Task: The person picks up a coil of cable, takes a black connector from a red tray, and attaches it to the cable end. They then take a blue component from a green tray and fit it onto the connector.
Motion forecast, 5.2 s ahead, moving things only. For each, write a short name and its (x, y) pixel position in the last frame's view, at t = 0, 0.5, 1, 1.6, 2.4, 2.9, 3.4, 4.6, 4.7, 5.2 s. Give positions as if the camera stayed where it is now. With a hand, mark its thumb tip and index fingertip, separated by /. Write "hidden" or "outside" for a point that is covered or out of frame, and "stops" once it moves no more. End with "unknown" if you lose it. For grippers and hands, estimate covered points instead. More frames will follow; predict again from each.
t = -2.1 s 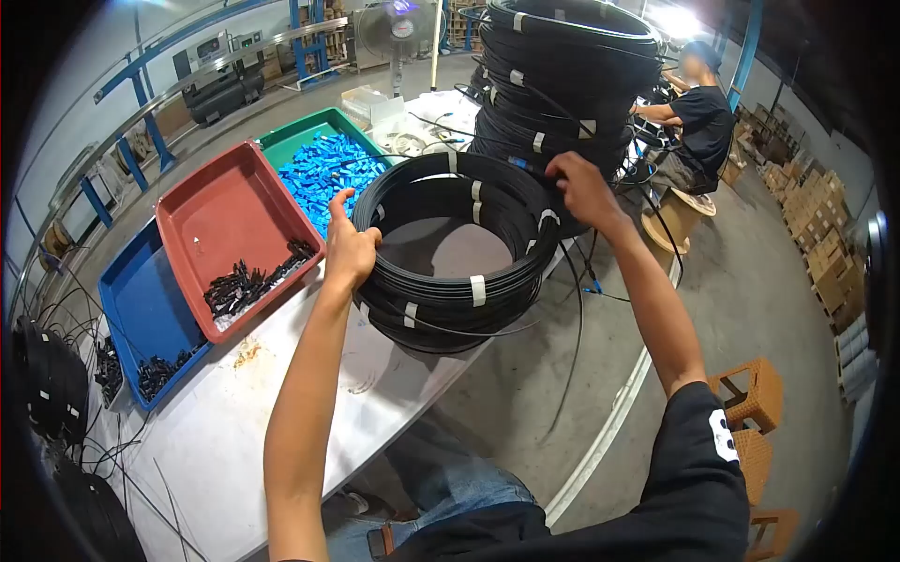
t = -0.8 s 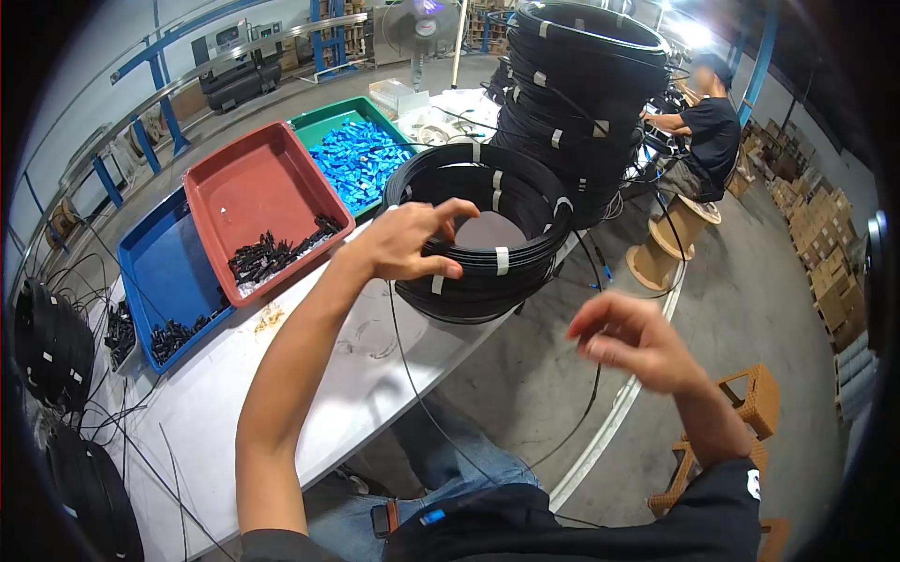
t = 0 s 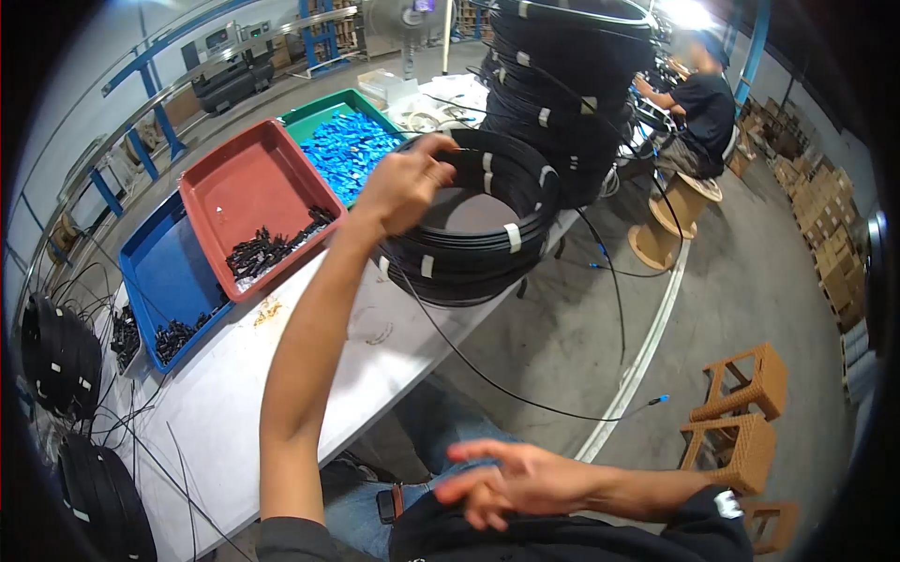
black cable coil with blue connectors: (471, 194) (466, 197) (466, 197) (466, 197) (464, 192) (466, 196) (440, 195) stops
left hand: (454, 174)/(450, 148) (519, 270)/(519, 200) (541, 262)/(566, 198) (603, 332)/(614, 293) (375, 167)/(354, 185) (385, 196)/(345, 157) (487, 246)/(429, 225) (375, 191)/(338, 183) (377, 191)/(341, 180) (370, 200)/(336, 193)
right hand: (495, 483)/(452, 460) (624, 309)/(595, 294) (695, 335)/(684, 319) (681, 319)/(667, 295) (528, 159)/(575, 144) (521, 167)/(543, 127) (411, 144)/(386, 129) (554, 124)/(539, 95) (592, 159)/(589, 133) (602, 225)/(607, 195)

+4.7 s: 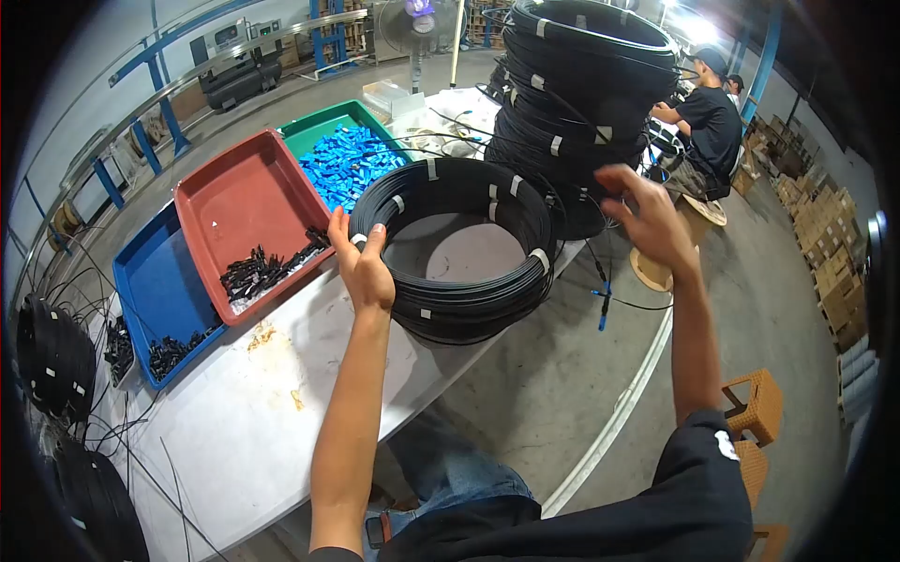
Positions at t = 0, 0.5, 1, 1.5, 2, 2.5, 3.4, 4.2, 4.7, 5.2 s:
black cable coil with blue connectors: (450, 232) (447, 231) (445, 231) (457, 236) (465, 234) (462, 236) (468, 245) (457, 234) stops
left hand: (376, 223)/(339, 207) (369, 234)/(333, 222) (390, 241)/(345, 220) (404, 245)/(353, 214) (385, 192)/(390, 177) (419, 244)/(415, 235) (429, 258)/(421, 244) (406, 177)/(374, 152) (385, 210)/(372, 174) (338, 220)/(337, 199)
right hand: (606, 201)/(604, 173) (609, 266)/(616, 234) (497, 331)/(462, 245) (497, 318)/(473, 262) (486, 340)/(477, 279) (465, 324)/(465, 288) (486, 334)/(493, 304) (453, 342)/(449, 257) (459, 315)/(488, 260) (402, 432)/(410, 396)

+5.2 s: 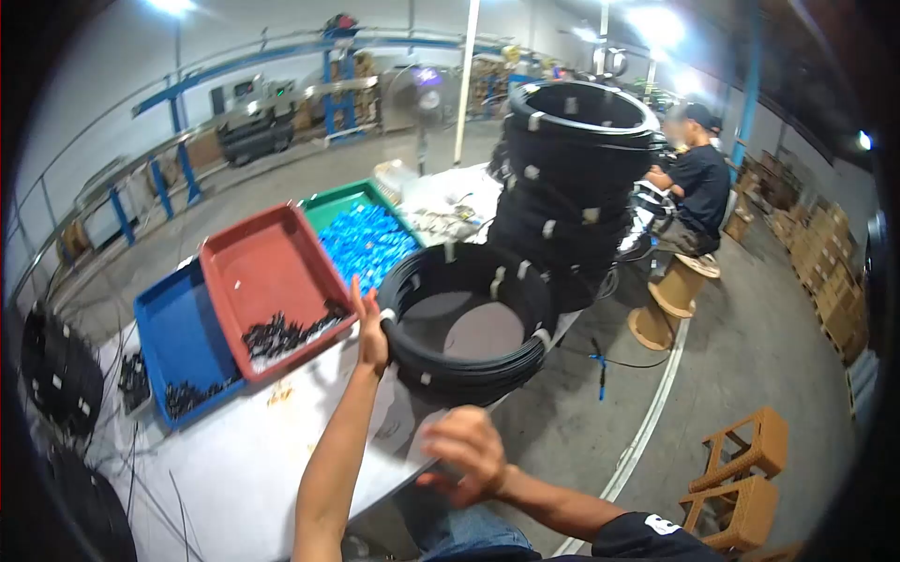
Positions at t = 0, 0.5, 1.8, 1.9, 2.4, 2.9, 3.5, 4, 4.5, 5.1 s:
black cable coil with white tape: hidden hidden hidden hidden (160, 555) (326, 515) (313, 510) (295, 501) stops
left hand: (360, 296)/(357, 276) (177, 507)/(162, 481) unknown
right hand: (418, 476)/(426, 445) (295, 518)/(277, 523) unknown

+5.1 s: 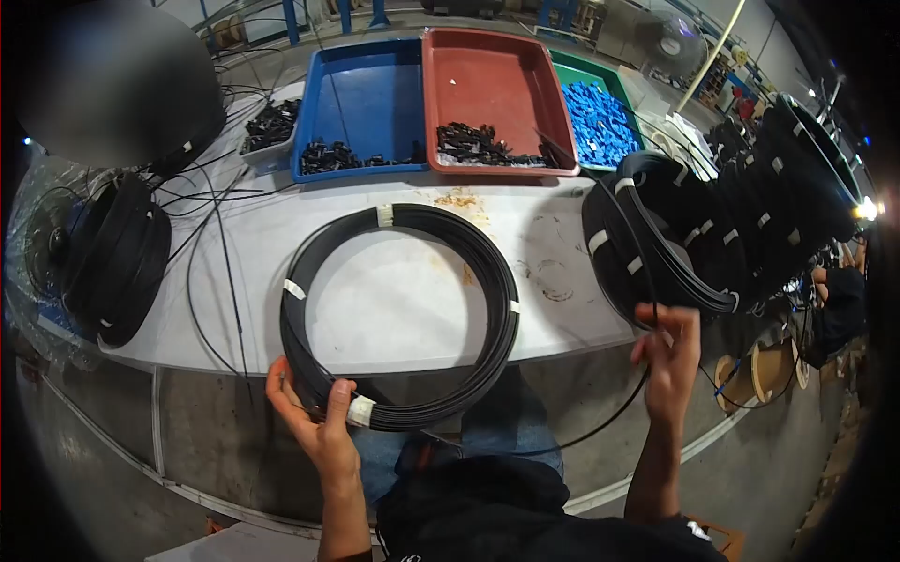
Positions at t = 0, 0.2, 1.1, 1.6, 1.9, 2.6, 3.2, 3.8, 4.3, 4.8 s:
black cable coil with white tape: (399, 316) (407, 318) (452, 311) stops
left hand: (341, 383)/(283, 357) (361, 396)/(296, 369) (261, 442)/(245, 392) (301, 162)/(308, 136) (314, 146)/(319, 144) (315, 137)/(323, 127) (335, 144)/(350, 129) (338, 150)/(359, 140) (334, 143)/(346, 139) (355, 139)/(360, 140)
right hand: (654, 332)/(663, 316) (642, 214)/(648, 175) (438, 158)/(442, 149) (442, 168)/(426, 159) (429, 178)/(420, 172) (440, 197)/(437, 195) (442, 196)/(444, 192) (439, 193)/(438, 190) (437, 200)/(435, 195) (445, 174)/(447, 172)

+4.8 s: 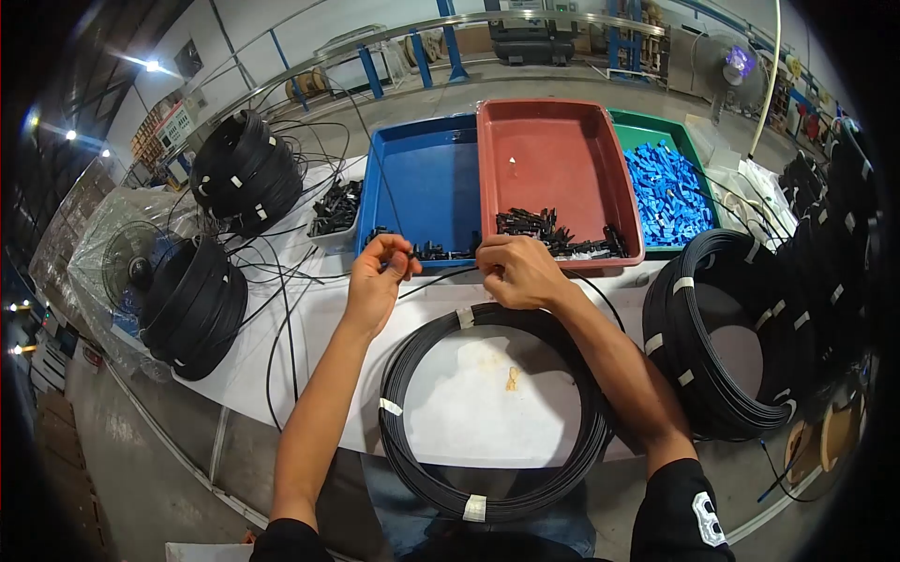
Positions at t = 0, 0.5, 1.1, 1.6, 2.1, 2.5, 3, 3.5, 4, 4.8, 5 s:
small black connector boot: (398, 259) (391, 266) (419, 281) (417, 277) (419, 281) (422, 283) (425, 287) (441, 299) hidden hidden hidden
left hand: (398, 248)/(407, 246) (401, 264)/(392, 253) (425, 281)/(427, 275) (422, 282)/(395, 259) (421, 287)/(392, 272) (425, 289)/(398, 273) (424, 290)/(398, 275) (430, 292)/(409, 256) (439, 226)/(436, 219) (556, 235)/(564, 229) (587, 232)/(592, 222)
right hand: (493, 280)/(496, 275) (476, 256)/(485, 245) (454, 279)/(456, 267) (460, 273)/(454, 269) (456, 280)/(446, 276) (465, 281)/(448, 279) (464, 290)/(445, 284) (459, 301)/(450, 293) (461, 312)/(456, 308) (470, 317)/(465, 314) (468, 318)/(464, 314)

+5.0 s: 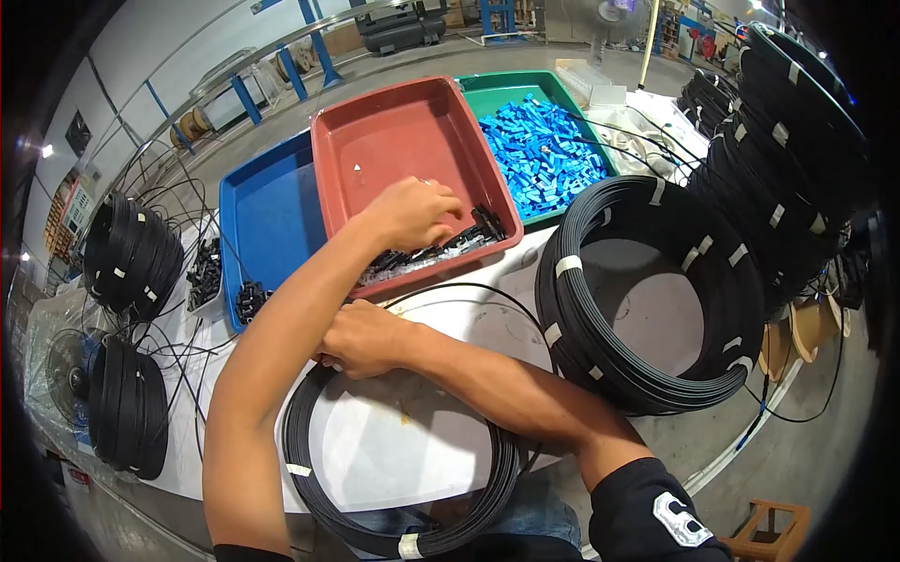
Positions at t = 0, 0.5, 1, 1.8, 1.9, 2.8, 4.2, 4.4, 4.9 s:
black connector body: hidden hidden (309, 249) (266, 334) (271, 329) (273, 343) (275, 347) (275, 346) (264, 338)
left hand: (446, 226)/(451, 212) (451, 231)/(462, 217) (307, 266)/(294, 253) (267, 342)/(259, 345) (270, 338)/(260, 337) (281, 347)/(270, 325) (283, 354)/(268, 335) (281, 356)/(273, 338) (260, 348)/(251, 324)
right hand: (341, 360)/(335, 357) (325, 356)/(307, 348) (333, 354)/(328, 349) (324, 328)/(316, 326) (324, 328)/(316, 325) (326, 330)/(320, 327) (328, 333)/(324, 330) (327, 333)/(322, 330) (320, 321)/(312, 314)

